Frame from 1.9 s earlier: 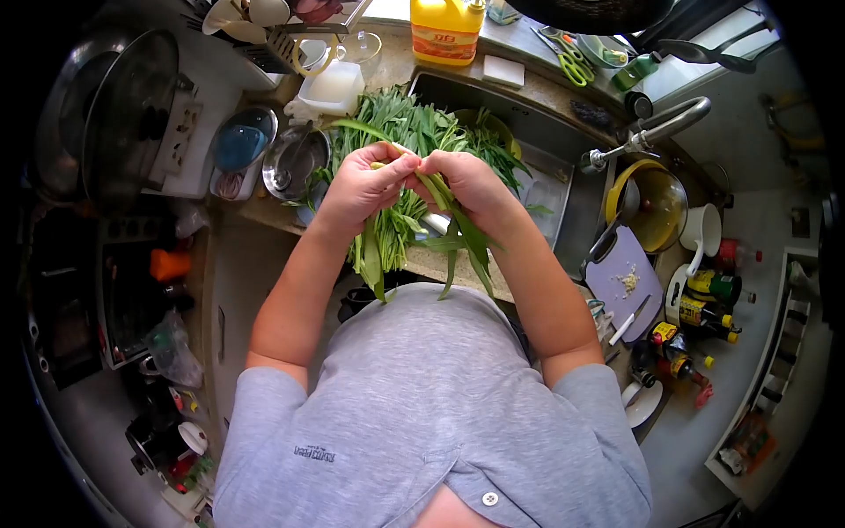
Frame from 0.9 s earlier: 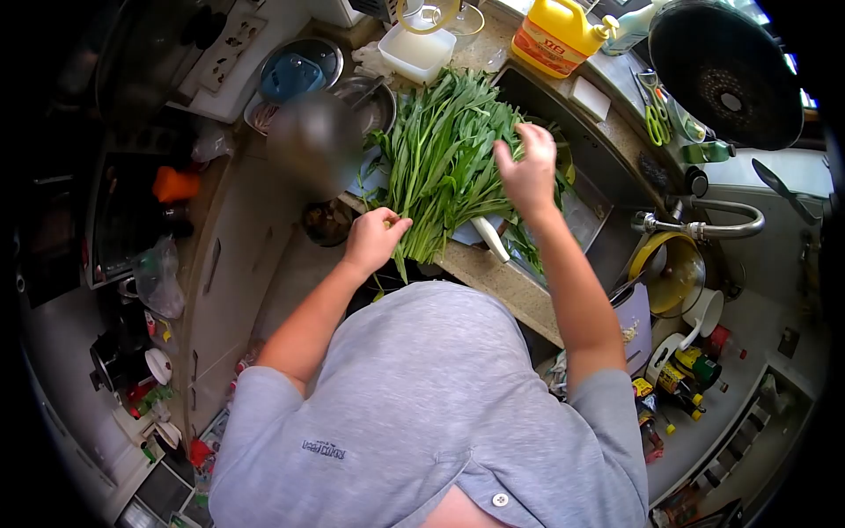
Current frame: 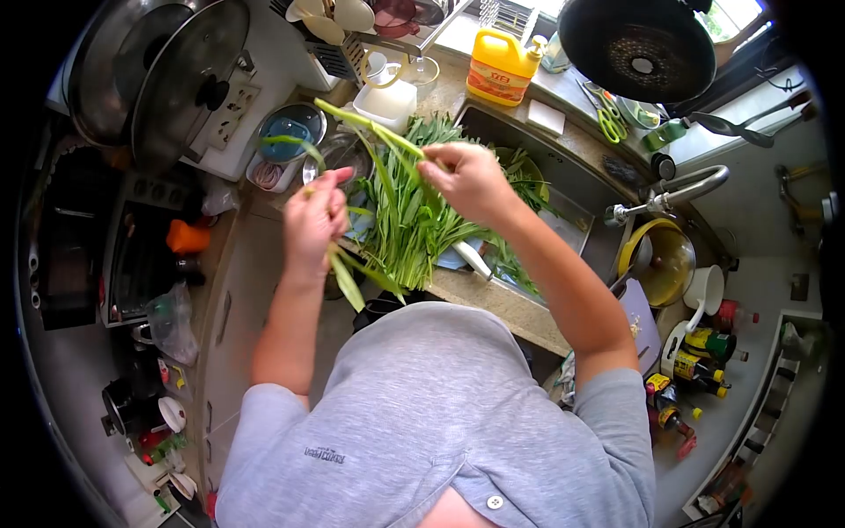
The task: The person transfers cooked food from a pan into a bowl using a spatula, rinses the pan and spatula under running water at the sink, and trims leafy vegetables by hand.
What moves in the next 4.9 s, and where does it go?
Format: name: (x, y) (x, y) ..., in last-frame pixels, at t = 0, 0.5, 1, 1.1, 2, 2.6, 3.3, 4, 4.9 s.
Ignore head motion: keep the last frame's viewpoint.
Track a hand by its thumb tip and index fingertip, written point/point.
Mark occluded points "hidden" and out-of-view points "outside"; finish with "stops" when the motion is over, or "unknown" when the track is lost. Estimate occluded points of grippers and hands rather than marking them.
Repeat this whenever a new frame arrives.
leafy water spinach stalk: (337, 257) (373, 221) (376, 218) (376, 218) (378, 229) (382, 237) (397, 243) (404, 254) (419, 257)
leafy water spinach stalk: (393, 145) (423, 210) (422, 216) (421, 218) (437, 213) (438, 212) (446, 207) (442, 209) (464, 222)
left hand: (328, 173)/(349, 173) (371, 140)/(386, 146) (369, 146)/(382, 151) (370, 148)/(381, 153) (377, 149)/(390, 154) (383, 150)/(397, 152) (402, 160)/(414, 164) (406, 161)/(418, 167) (449, 186)/(455, 193)
right hand: (426, 168)/(420, 160) (468, 235)/(458, 236) (463, 262)/(458, 267) (454, 275)/(453, 276) (468, 227)/(461, 230) (464, 235)/(458, 245) (467, 212)/(454, 222) (479, 206)/(471, 212) (466, 209)/(458, 220)

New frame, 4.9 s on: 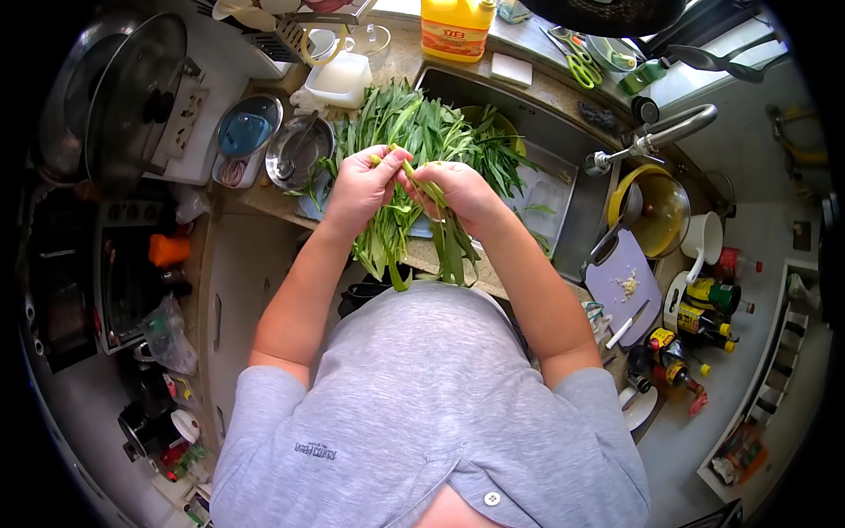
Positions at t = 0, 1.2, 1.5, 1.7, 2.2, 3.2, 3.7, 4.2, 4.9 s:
leafy water spinach stalk: (376, 231) (295, 262) (315, 263) (335, 265) (292, 301) hidden hidden hidden hidden
leafy water spinach stalk: (420, 187) (288, 212) (319, 209) (324, 232) (282, 275) hidden hidden hidden hidden
long leafy water spinach stalk: hidden hidden hidden hidden hidden hidden (351, 228) (330, 192) (241, 144)
handful of water spinach leaves: (452, 238) (533, 167) hidden hidden hidden hidden hidden hidden hidden
left hand: (398, 151)/(406, 158) (286, 199)/(304, 199) (308, 220)/(316, 213) (334, 215)/(340, 230) (268, 270)/(275, 273) (286, 241)/(287, 242) (361, 248)/(349, 231) (342, 208)/(330, 185) (154, 160)/(176, 157)
right hand: (420, 172)/(414, 185) (560, 108)/(551, 111) (499, 119)/(524, 119) (418, 147)/(419, 147) (358, 216)/(352, 210) (346, 207)/(333, 199) (365, 218)/(362, 214) (354, 181)/(347, 174) (361, 92)/(364, 84)

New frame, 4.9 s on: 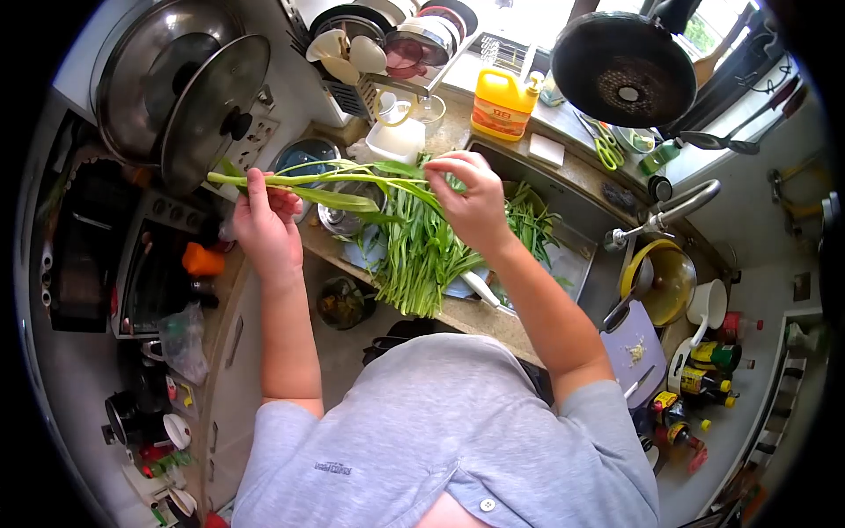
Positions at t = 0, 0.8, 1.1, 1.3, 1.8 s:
long leafy water spinach stalk: (337, 185) (439, 213) (428, 223) (437, 230) (439, 233)
left hand: (248, 174)/(268, 178) (375, 168)/(380, 182) (377, 178)/(382, 185) (392, 188)/(394, 195) (397, 198)/(399, 201)
right hand: (442, 165)/(444, 158) (484, 247)/(480, 250) (514, 233)/(514, 237) (479, 240)/(475, 246) (486, 233)/(481, 242)

